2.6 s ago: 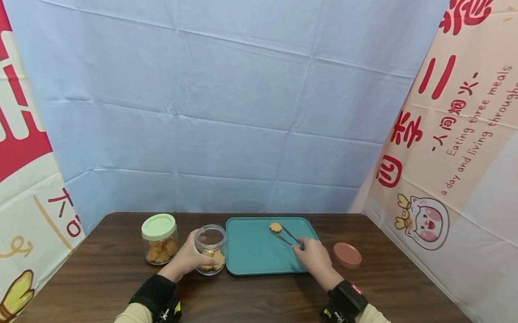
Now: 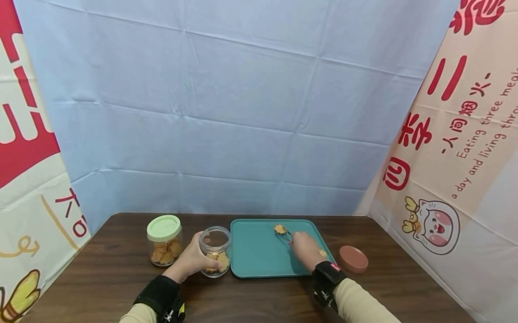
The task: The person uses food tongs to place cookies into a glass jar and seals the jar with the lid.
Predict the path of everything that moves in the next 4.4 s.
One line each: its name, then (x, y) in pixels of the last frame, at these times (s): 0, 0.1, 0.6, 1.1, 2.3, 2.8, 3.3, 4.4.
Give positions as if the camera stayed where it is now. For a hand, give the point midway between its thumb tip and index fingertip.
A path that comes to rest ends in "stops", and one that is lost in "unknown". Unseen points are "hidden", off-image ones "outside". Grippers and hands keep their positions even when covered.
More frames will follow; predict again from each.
metal food tongs: (288, 238) (288, 236) (288, 236) (290, 234) (291, 234) (282, 235) (263, 235) (252, 235)
golden swirl cookie: (280, 229) (282, 228) (283, 227) (284, 226) (280, 221) (270, 221) (249, 221) (239, 222)
right hand: (297, 245) (298, 244) (301, 242) (303, 241) (299, 239) (290, 240) (273, 240) (261, 241)

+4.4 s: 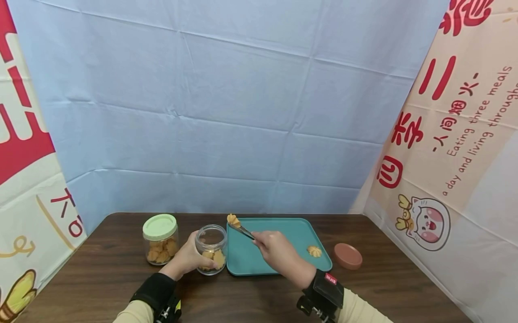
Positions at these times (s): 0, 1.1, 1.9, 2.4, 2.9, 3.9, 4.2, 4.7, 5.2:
metal food tongs: (247, 233) (236, 238) (231, 242) (230, 240) (234, 239) (239, 237) (242, 237) stops
golden swirl cookie: (234, 221) (222, 226) (216, 231) hidden hidden hidden hidden hidden hidden
right hand: (256, 239) (245, 242) (241, 245) (240, 244) (243, 243) (248, 242) (251, 241) (255, 242) (257, 243)

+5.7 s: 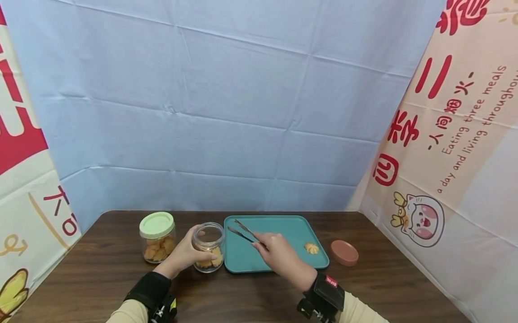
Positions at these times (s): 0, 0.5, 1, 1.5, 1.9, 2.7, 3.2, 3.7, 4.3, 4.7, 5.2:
metal food tongs: (247, 234) (249, 235) (252, 236) (257, 237) (261, 238) (272, 239) (275, 240) (279, 241) (281, 242) (284, 243) (286, 243)
right hand: (258, 240) (260, 241) (262, 243) (267, 243) (271, 244) (281, 245) (285, 245) (289, 247) (291, 247) (294, 248) (296, 249)

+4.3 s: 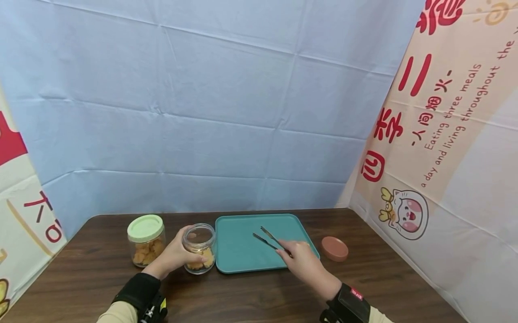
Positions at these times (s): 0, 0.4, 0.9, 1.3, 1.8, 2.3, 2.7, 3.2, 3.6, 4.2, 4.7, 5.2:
metal food tongs: (271, 240) (274, 242) (276, 242) (279, 243) (281, 243) (284, 244) (286, 245) (289, 245) (293, 246) (297, 247) (301, 248) (306, 250)
right hand: (282, 245) (284, 246) (287, 247) (289, 249) (290, 248) (294, 250) (296, 251) (299, 251) (304, 252) (308, 254) (312, 255) (317, 257)

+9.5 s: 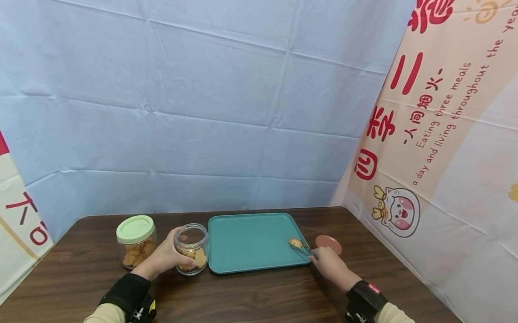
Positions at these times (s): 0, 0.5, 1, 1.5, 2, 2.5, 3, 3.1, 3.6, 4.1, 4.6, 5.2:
metal food tongs: (306, 250) (306, 249) (306, 248) (304, 246) (303, 244) (300, 243) (300, 244) (299, 244) (296, 241) (295, 241) stops
golden swirl cookie: (296, 243) (296, 240) (295, 240) (294, 238) (291, 236) (287, 234) (286, 235) (286, 234) (283, 231) (282, 231) (279, 230) (278, 230)
right hand: (315, 259) (316, 259) (316, 258) (316, 257) (314, 252) (311, 249) (310, 250) (309, 249) (306, 247) (306, 247) (303, 246) (302, 246)

